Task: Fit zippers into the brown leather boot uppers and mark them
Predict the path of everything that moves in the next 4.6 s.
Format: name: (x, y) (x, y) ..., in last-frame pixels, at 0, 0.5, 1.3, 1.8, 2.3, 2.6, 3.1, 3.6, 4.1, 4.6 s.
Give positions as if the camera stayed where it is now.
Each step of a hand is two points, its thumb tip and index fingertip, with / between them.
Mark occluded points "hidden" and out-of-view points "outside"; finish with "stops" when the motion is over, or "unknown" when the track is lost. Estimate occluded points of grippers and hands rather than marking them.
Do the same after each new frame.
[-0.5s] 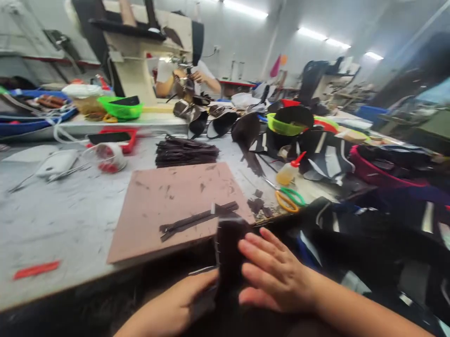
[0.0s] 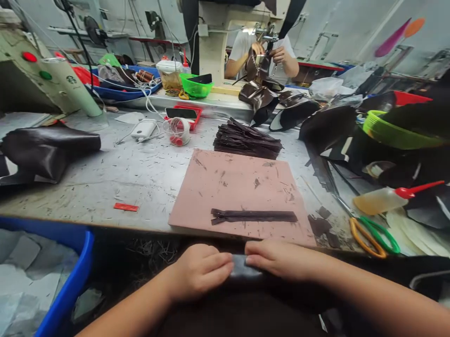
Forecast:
brown leather boot upper: (243, 276) (232, 237) (236, 233) (242, 232) (256, 232) (260, 234) (267, 230) (269, 232) (274, 240) (274, 240)
dark brown zipper: (253, 216) (253, 216) (248, 211) (252, 210) (251, 208) (247, 209) (251, 204) (250, 205) (249, 207) (254, 200)
left hand: (224, 265)/(235, 261) (216, 227)/(222, 225) (217, 225)/(224, 220) (234, 235)/(230, 217) (243, 249)/(246, 224) (250, 250)/(251, 224) (261, 242)/(260, 224) (258, 236)/(266, 223) (269, 227)/(272, 224) (277, 217)/(290, 205)
right hand: (247, 255)/(253, 264) (238, 222)/(244, 229) (242, 218)/(251, 223) (244, 215)/(250, 222) (261, 212)/(271, 219) (261, 212)/(267, 219) (281, 208)/(284, 209) (283, 210)/(282, 211) (284, 212)/(288, 215) (296, 219)/(288, 218)

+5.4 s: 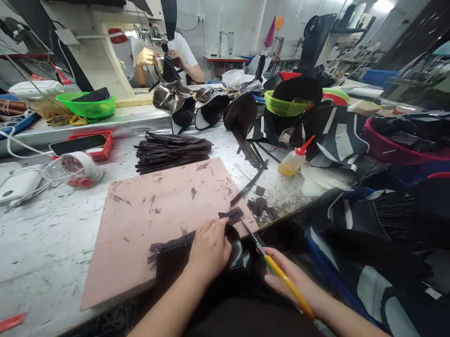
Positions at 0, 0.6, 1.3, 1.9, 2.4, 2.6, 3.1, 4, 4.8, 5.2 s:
brown leather boot upper: (221, 270) (217, 272) (226, 263) (228, 258) (228, 257) (229, 257) (230, 257) (226, 255) (223, 276) (227, 294)
dark brown zipper: (191, 238) (187, 239) (188, 235) (189, 234) (189, 234) (189, 234) (190, 233) (185, 238) (181, 252) (175, 271)
scissors with yellow and green handles: (271, 262) (252, 255) (297, 192) stops
small dark zipper offcut: hidden (235, 213) (242, 209) (252, 204) (252, 204) (252, 204) (252, 204) hidden hidden hidden
narrow dark strip: (248, 186) (248, 186) (248, 186) (248, 186) (248, 186) (248, 186) (246, 183) (249, 172) hidden hidden
right hand: (267, 271)/(257, 248) (237, 253)/(236, 251) (256, 204)/(251, 198) (265, 198)/(260, 198) (264, 191)/(258, 191) (259, 201)/(253, 188) (257, 176)/(254, 176) (253, 168)/(245, 166) (233, 223)/(232, 226) (234, 237)/(228, 244)

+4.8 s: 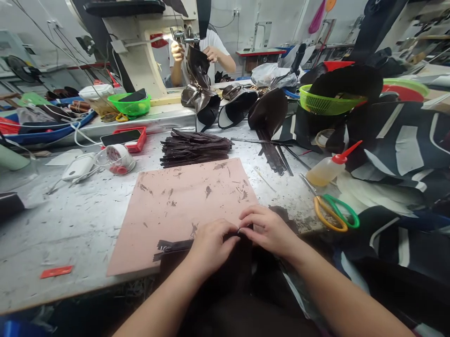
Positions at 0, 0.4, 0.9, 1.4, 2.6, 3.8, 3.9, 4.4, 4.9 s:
brown leather boot upper: (225, 279) (226, 299) (216, 326) outside (198, 209) (197, 209) (199, 208) (209, 218) (215, 221)
dark brown zipper: (188, 246) (180, 263) hidden hidden (212, 213) hidden hidden (175, 251) (179, 250)
left hand: (234, 238)/(240, 235) (231, 248)/(239, 249) (219, 268)/(221, 267) outside (172, 250)/(167, 258) (178, 274)/(178, 256) (179, 274)/(180, 258) stops
right hand: (243, 228)/(241, 231) (241, 243)/(234, 248) (280, 283)/(280, 282) (253, 328)/outside (171, 263)/(168, 268) (178, 225)/(186, 222) (176, 228)/(184, 225) (178, 233)/(183, 242) unknown

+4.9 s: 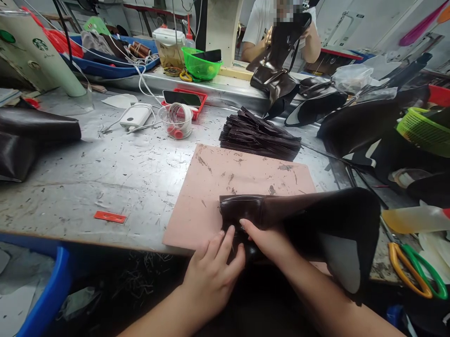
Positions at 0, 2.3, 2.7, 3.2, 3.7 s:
brown leather boot upper: (295, 223) (277, 209) (281, 207) (274, 207) (270, 204)
dark brown zipper: (238, 236) (235, 231) (239, 234) (244, 229) (247, 225)
left hand: (237, 264)/(242, 246) (267, 253)/(267, 232) (279, 261)/(279, 230) (292, 264)/(289, 227) (303, 267)/(297, 226)

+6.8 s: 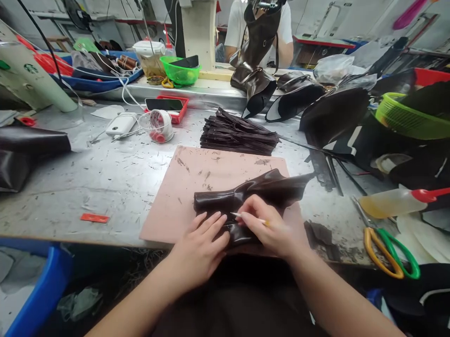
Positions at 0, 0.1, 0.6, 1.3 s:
brown leather boot upper: (243, 204) (242, 203) (241, 210) (244, 214)
thin white and yellow marking pen: (257, 220) (259, 216) (264, 218) (352, 257)
left hand: (225, 250)/(230, 236) (226, 250)/(229, 235) (185, 236)/(191, 236) (197, 223)/(194, 213)
right hand: (245, 213)/(246, 219) (240, 203)/(246, 216) (248, 204)/(249, 220) (322, 221)/(326, 219)

